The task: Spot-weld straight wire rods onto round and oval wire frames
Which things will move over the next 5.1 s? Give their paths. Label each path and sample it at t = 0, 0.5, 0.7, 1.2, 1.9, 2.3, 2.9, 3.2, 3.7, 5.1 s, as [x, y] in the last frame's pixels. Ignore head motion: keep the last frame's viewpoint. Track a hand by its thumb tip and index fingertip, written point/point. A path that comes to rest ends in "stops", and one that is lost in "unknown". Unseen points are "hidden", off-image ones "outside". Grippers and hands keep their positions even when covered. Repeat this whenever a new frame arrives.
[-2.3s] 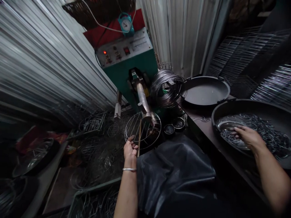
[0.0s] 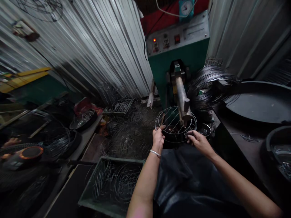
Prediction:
small bent wire pieces: [187, 134] [187, 132] [187, 131] [187, 131] [210, 155] [205, 147] [187, 135] [187, 135] [187, 134] [201, 150]
right hand: [187, 134]/[187, 135] [187, 132]/[186, 133] [187, 131]/[187, 132] [187, 130]/[187, 131] [209, 155]/[207, 150] [202, 146]/[204, 145] [188, 135]/[187, 134] [187, 136]/[185, 135] [187, 134]/[186, 135] [201, 148]/[199, 148]

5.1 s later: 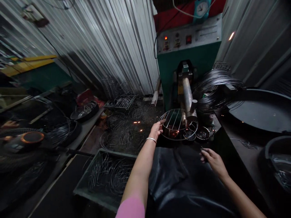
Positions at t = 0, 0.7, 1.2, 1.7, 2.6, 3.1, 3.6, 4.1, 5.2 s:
round wire rack: [179, 124] [177, 125] [179, 123] [179, 123] [178, 124] [175, 127] [173, 127] [175, 128] [176, 123]
small bent wire pieces: [201, 151] [185, 137] [188, 135] [188, 132] [189, 131] hidden hidden hidden hidden
small bent wire pieces: hidden hidden hidden hidden hidden hidden hidden [227, 166] [186, 134]
left hand: [166, 120]/[161, 124] [164, 124]/[164, 124] [166, 123]/[163, 125] [166, 121]/[165, 123] [166, 122]/[165, 126] [163, 123]/[163, 121] [162, 126]/[163, 124] [165, 125]/[163, 126] [165, 125]/[158, 125]
right hand: [202, 149]/[200, 149] [186, 138]/[183, 137] [188, 136]/[185, 135] [189, 132]/[186, 132] [190, 133]/[186, 131] outside outside [230, 167]/[226, 164] [185, 134]/[184, 135]

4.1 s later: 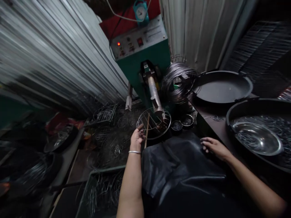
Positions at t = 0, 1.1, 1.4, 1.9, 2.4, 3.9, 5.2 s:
round wire rack: [154, 124] [151, 120] [152, 120] [153, 118] stops
small bent wire pieces: [201, 142] [161, 128] [162, 126] [164, 125] [164, 123] [161, 126] [163, 123]
right hand: [203, 142]/[201, 141] [160, 128]/[161, 128] [161, 127]/[162, 127] [163, 125]/[165, 125] [162, 123]/[164, 124] [160, 126]/[161, 126] [163, 123]/[163, 124]

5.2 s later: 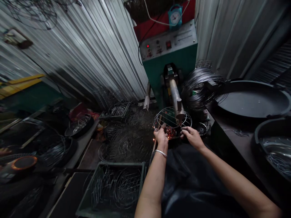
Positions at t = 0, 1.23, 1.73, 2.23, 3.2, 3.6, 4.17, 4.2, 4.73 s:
round wire rack: [173, 123] hidden [169, 128] [170, 128] [171, 125] [172, 125] [174, 126] [174, 126] [172, 124]
small bent wire pieces: hidden hidden hidden [260, 152] [203, 147] [203, 147] [203, 147] [203, 145] [183, 133]
right hand: [182, 129]/[181, 130] [288, 163]/[289, 164] [283, 160]/[284, 161] [259, 154]/[258, 150] [202, 149]/[204, 150] [204, 150]/[200, 147] [203, 147]/[204, 148] [202, 145]/[203, 146] [183, 135]/[182, 135]

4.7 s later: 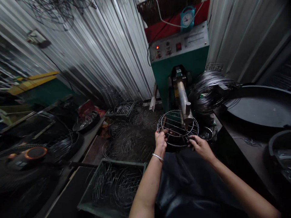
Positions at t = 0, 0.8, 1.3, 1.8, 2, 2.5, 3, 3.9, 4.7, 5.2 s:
small bent wire pieces: [189, 138] [189, 137] [189, 133] [198, 138] [188, 139] [186, 137] [188, 134] [188, 134] hidden hidden
right hand: [188, 140]/[187, 139] [188, 138]/[187, 138] [189, 134]/[188, 134] [197, 137]/[195, 136] [190, 142]/[187, 139] [186, 136]/[185, 137] [190, 136]/[189, 136] [188, 134]/[186, 136] outside/[288, 162] outside

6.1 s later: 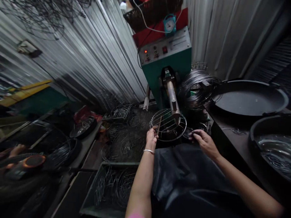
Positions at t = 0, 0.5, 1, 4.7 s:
small bent wire pieces: [191, 133] [180, 131] [179, 130] [195, 134]
right hand: [194, 135]/[192, 135] [179, 132]/[179, 133] [179, 131]/[179, 132] [199, 137]/[197, 136]

